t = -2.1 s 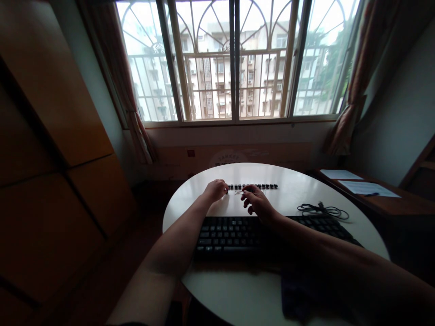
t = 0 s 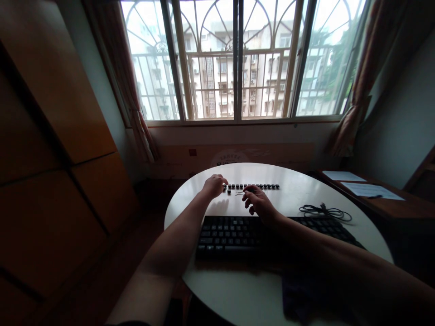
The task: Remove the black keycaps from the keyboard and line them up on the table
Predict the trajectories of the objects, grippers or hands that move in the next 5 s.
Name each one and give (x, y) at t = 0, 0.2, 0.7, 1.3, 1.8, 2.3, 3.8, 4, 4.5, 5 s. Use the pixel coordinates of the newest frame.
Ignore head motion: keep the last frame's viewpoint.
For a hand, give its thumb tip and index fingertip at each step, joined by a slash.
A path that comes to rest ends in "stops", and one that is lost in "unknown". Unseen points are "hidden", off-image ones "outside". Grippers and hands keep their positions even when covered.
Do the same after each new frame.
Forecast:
wire keycap puller: (245, 190) (245, 191) (245, 191) (245, 191) (245, 191) (245, 191) (236, 210) (239, 208) (247, 191) (247, 189)
black keycap: hidden hidden hidden hidden hidden hidden hidden (237, 219) (238, 194) (237, 191)
left hand: (222, 186)/(228, 186) (223, 189)/(229, 189) (225, 190)/(229, 189) (221, 189)/(228, 188) (220, 189)/(229, 187) (220, 188)/(229, 185) (224, 184)/(225, 185) (225, 185)/(226, 186) (231, 184)/(233, 186) (237, 191)/(243, 191)
right hand: (244, 192)/(244, 191) (244, 192)/(244, 192) (244, 192)/(244, 192) (244, 192)/(244, 192) (244, 193)/(244, 192) (243, 193)/(244, 192) (230, 218)/(235, 219) (236, 204)/(239, 210) (246, 189)/(246, 190) (245, 191)/(245, 190)

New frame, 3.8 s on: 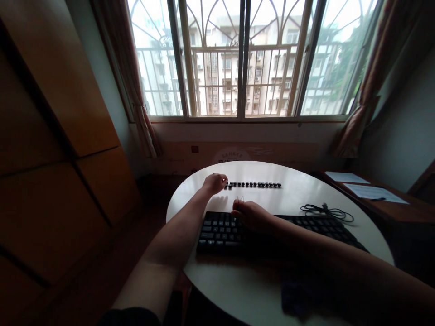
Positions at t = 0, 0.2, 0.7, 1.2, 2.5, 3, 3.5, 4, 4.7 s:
wire keycap puller: (237, 206) (240, 205) (249, 188) stops
black keycap: hidden (238, 216) (240, 191) (239, 188) (230, 183) (232, 188) (234, 192) stops
left hand: (226, 181)/(227, 182) (226, 182)/(228, 183) (233, 181)/(234, 183) (238, 188)/(244, 188) (229, 183)/(232, 179) (234, 189)/(238, 187) (234, 194)/(237, 191) (229, 190)/(235, 190) (230, 189)/(235, 189)
right hand: (232, 214)/(236, 215) (238, 200)/(241, 207) (247, 186)/(248, 187) (247, 188)/(246, 187) (248, 187)/(249, 187) (246, 189)/(248, 188) (246, 190)/(247, 189) (246, 190)/(248, 188) (248, 188)/(250, 187)

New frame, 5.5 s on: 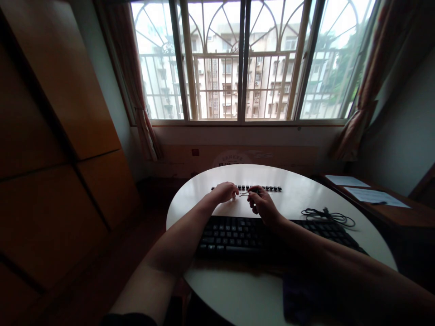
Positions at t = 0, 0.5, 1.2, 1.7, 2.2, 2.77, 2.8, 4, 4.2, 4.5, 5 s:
left hand: (234, 194)/(238, 196) (233, 192)/(237, 194) (226, 195)/(231, 191) (228, 196)/(234, 193) (227, 195)/(234, 192) (227, 191)/(236, 188) (227, 191)/(235, 188) (229, 182)/(232, 182) (220, 173)/(221, 174) (196, 177)/(199, 178) (194, 178)/(197, 179)
right hand: (248, 193)/(250, 191) (248, 192)/(250, 191) (249, 192)/(251, 191) (250, 192)/(251, 191) (249, 192)/(250, 191) (248, 194)/(250, 192) (248, 194)/(250, 192) (249, 192)/(251, 191) (256, 177)/(253, 186) (246, 173)/(241, 175) (239, 191)/(233, 189)

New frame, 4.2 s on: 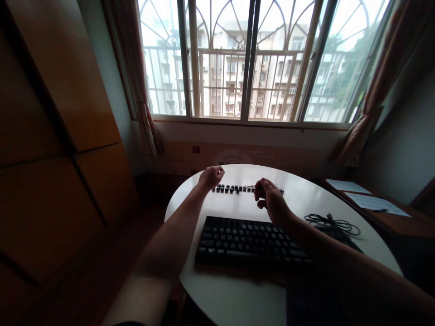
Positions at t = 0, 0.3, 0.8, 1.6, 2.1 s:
left hand: (222, 172)/(223, 173) (197, 176)/(200, 177) (194, 177)/(198, 178) (198, 177)/(201, 179) (198, 177)/(201, 179)
right hand: (261, 179)/(256, 188) (249, 174)/(244, 176) (240, 192)/(234, 189) stops

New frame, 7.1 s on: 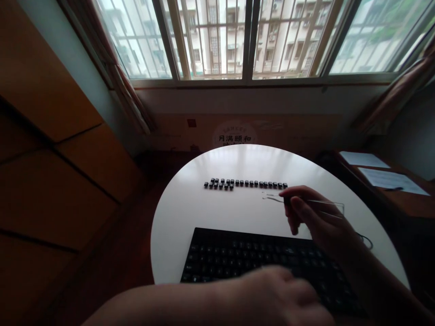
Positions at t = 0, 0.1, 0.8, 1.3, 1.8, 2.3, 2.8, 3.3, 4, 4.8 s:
wire keycap puller: (292, 201) (293, 191) (255, 218) (249, 220) (252, 221) (248, 228) (243, 240) (245, 240) (256, 209) (252, 207)
black keycap: hidden hidden hidden hidden hidden hidden hidden (236, 241) (239, 201) (238, 200)
left hand: outside (272, 238)/(264, 238) (241, 221)/(237, 222) (239, 222)/(232, 221) (233, 230)/(226, 224) (229, 237)/(225, 226) (230, 237)/(225, 224) (230, 237)/(225, 224) (241, 208)/(240, 215) (242, 203)/(237, 210)
right hand: (291, 202)/(280, 197) (287, 196)/(281, 186) (245, 221)/(247, 226) (239, 222)/(244, 227) (243, 224)/(244, 229) (237, 233)/(242, 237) (234, 249)/(240, 250) (235, 249)/(240, 249) (250, 211)/(247, 209) (256, 205)/(245, 204)

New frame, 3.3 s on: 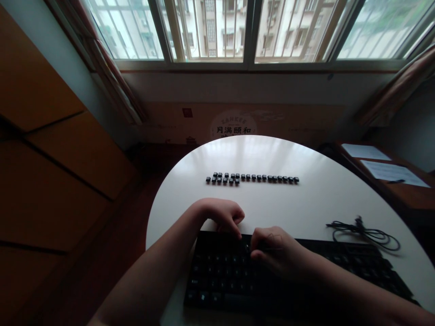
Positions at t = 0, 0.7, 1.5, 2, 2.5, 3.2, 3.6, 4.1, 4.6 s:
wire keycap puller: (262, 246) (272, 208) (267, 207) (286, 209) (275, 221) hidden hidden hidden hidden
black keycap: (250, 248) (250, 199) (249, 197) (242, 189) (256, 206) (253, 211) (255, 208) (242, 185) (240, 183)
left hand: (241, 242)/(233, 226) (254, 208)/(251, 215) (253, 201)/(247, 209) (247, 191)/(239, 200) (261, 213)/(260, 220) (242, 222)/(241, 224) (237, 223)/(236, 225) stops
right hand: (250, 258)/(256, 257) (266, 211)/(261, 209) (273, 204)/(258, 202) (285, 205)/(272, 198) (262, 216)/(251, 205) (255, 214)/(250, 211) (258, 211)/(254, 211) (244, 187)/(241, 186) (243, 183)/(240, 182)

